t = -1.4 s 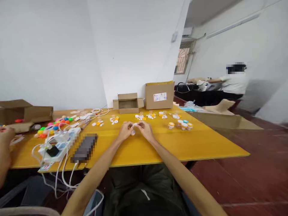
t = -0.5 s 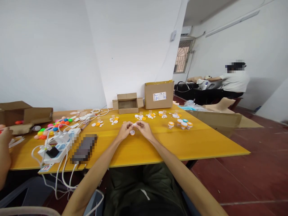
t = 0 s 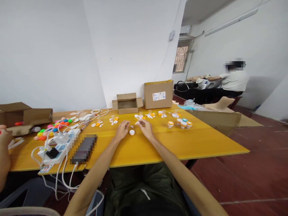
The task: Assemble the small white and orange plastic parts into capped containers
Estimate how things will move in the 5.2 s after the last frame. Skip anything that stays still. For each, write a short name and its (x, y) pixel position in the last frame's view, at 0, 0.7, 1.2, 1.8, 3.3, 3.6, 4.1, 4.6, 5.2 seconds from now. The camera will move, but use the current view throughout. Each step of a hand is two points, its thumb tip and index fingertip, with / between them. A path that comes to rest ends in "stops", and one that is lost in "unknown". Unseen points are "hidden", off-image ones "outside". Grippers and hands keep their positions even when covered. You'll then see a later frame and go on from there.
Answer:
left hand: (128, 125)/(132, 123) (130, 127)/(131, 129) (132, 125)/(132, 126) (133, 125)/(135, 124) stops
right hand: (137, 123)/(136, 124) (136, 129)/(133, 128) (135, 124)/(134, 123) (136, 124)/(135, 121) (133, 126)/(134, 124) (133, 125)/(135, 125) stops

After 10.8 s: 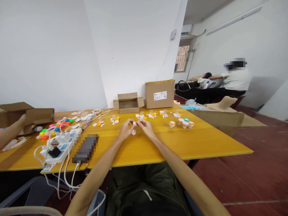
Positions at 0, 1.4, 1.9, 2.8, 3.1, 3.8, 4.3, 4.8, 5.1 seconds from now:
small white plastic disc: (135, 123) (134, 130) stops
left hand: (135, 125)/(135, 124) (136, 134)/(135, 130) (137, 134)/(135, 131) (137, 134)/(135, 132) (137, 134)/(134, 132) (137, 134)/(133, 132) (137, 133)/(133, 132) (137, 133)/(134, 131) (137, 133)/(135, 131)
right hand: (136, 122)/(136, 125) (134, 128)/(133, 129) (134, 128)/(131, 130) (133, 128)/(131, 130) (133, 128)/(132, 130) (133, 128)/(134, 130) stops

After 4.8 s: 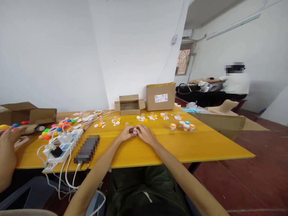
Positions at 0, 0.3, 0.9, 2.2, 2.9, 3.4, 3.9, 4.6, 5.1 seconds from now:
left hand: (137, 135)/(135, 133) (137, 135)/(136, 132) (136, 134)/(135, 131) (137, 134)/(135, 133) (137, 135)/(135, 131) (135, 132)/(133, 128) (137, 131)/(133, 127) stops

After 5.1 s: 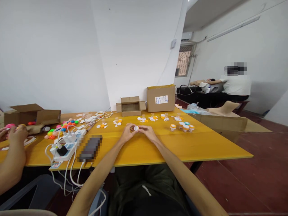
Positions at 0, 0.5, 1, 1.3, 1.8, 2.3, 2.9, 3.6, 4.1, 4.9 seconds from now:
left hand: (138, 131)/(136, 128) (137, 131)/(138, 128) (139, 132)/(139, 129) (137, 133)/(138, 130) (136, 135)/(137, 133) (137, 135)/(137, 132) (139, 136)/(137, 136) stops

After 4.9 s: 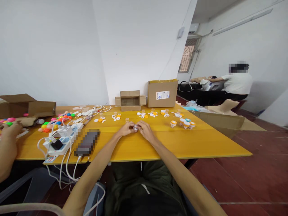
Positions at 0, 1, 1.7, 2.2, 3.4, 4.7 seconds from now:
left hand: (138, 131)/(137, 131) (137, 131)/(136, 131) (138, 126)/(137, 121) (138, 127)/(137, 121) (136, 128)/(136, 127) (132, 129)/(133, 127)

